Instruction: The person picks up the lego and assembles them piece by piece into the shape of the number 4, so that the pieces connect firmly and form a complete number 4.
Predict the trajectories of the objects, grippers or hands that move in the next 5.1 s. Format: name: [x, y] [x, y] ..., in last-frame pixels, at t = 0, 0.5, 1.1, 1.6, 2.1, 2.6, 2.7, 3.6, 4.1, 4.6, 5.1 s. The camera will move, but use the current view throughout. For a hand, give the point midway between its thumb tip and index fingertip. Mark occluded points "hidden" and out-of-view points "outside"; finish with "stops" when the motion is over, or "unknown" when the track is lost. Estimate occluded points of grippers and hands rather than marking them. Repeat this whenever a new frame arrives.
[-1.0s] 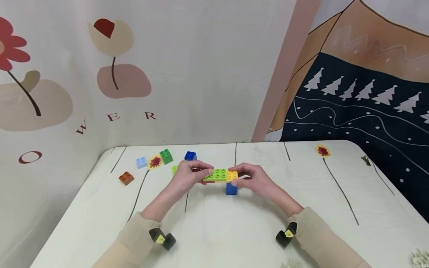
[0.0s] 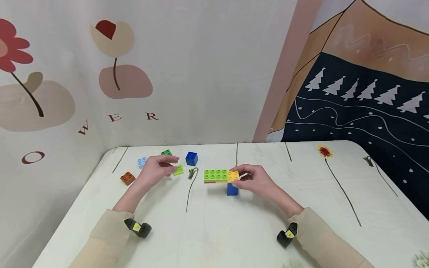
small lime green square lego plate: [179, 170] [179, 170] [179, 170] [181, 173] [193, 163] [206, 161] [209, 162] [230, 171] [233, 173] stops
left hand: [171, 164] [172, 167] [174, 170] [177, 172] [189, 165] [202, 162] [206, 163] [226, 174] [228, 176] stops

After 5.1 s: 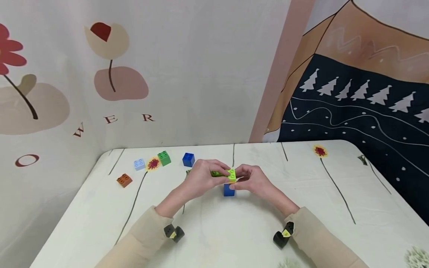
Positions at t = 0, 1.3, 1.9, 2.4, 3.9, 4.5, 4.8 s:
left hand: [224, 179] [225, 180] [208, 173] [178, 171] [181, 155] [182, 158] [183, 158]

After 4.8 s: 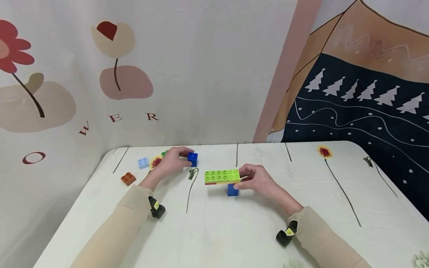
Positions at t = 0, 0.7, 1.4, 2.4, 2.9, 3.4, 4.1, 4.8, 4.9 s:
dark blue lego brick: [192, 159] [199, 155] [214, 160] [233, 169] stops
left hand: [186, 158] [193, 153] [208, 159] [227, 168] stops

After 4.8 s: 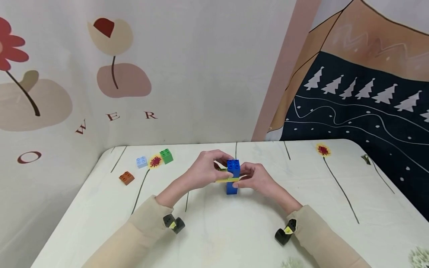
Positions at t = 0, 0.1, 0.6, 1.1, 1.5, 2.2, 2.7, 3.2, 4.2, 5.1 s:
green lego brick: [166, 156] [166, 156] [166, 156] [166, 156] [166, 156] [166, 154] [168, 158] [183, 159] [207, 169] [208, 169]
left hand: [227, 170] [227, 170] [195, 156] [166, 149] [161, 150] [162, 152] [163, 155] [179, 158] [204, 169] [206, 169]

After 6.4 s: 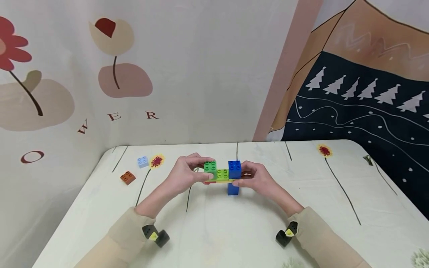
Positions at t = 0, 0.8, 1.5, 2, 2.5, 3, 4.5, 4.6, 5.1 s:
light blue lego brick: [142, 162] [142, 162] [142, 162] [142, 162] [142, 162] [142, 162] [158, 154] [161, 153] [179, 148]
left hand: [208, 170] [208, 170] [208, 169] [188, 162] [148, 149] [138, 151] [153, 153] [156, 153] [173, 149]

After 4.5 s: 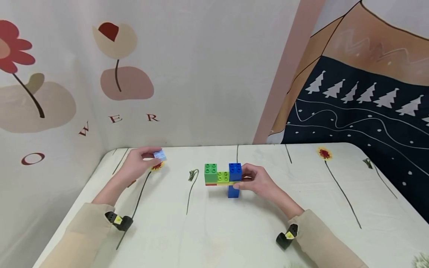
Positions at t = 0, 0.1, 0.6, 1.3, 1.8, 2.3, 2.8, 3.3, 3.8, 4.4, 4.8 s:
light blue lego brick: [160, 156] [162, 155] [180, 150] [225, 158] [235, 165] stops
left hand: [154, 155] [157, 154] [174, 151] [219, 159] [229, 166] [229, 166] [229, 167] [231, 167] [231, 168] [230, 167] [195, 156]

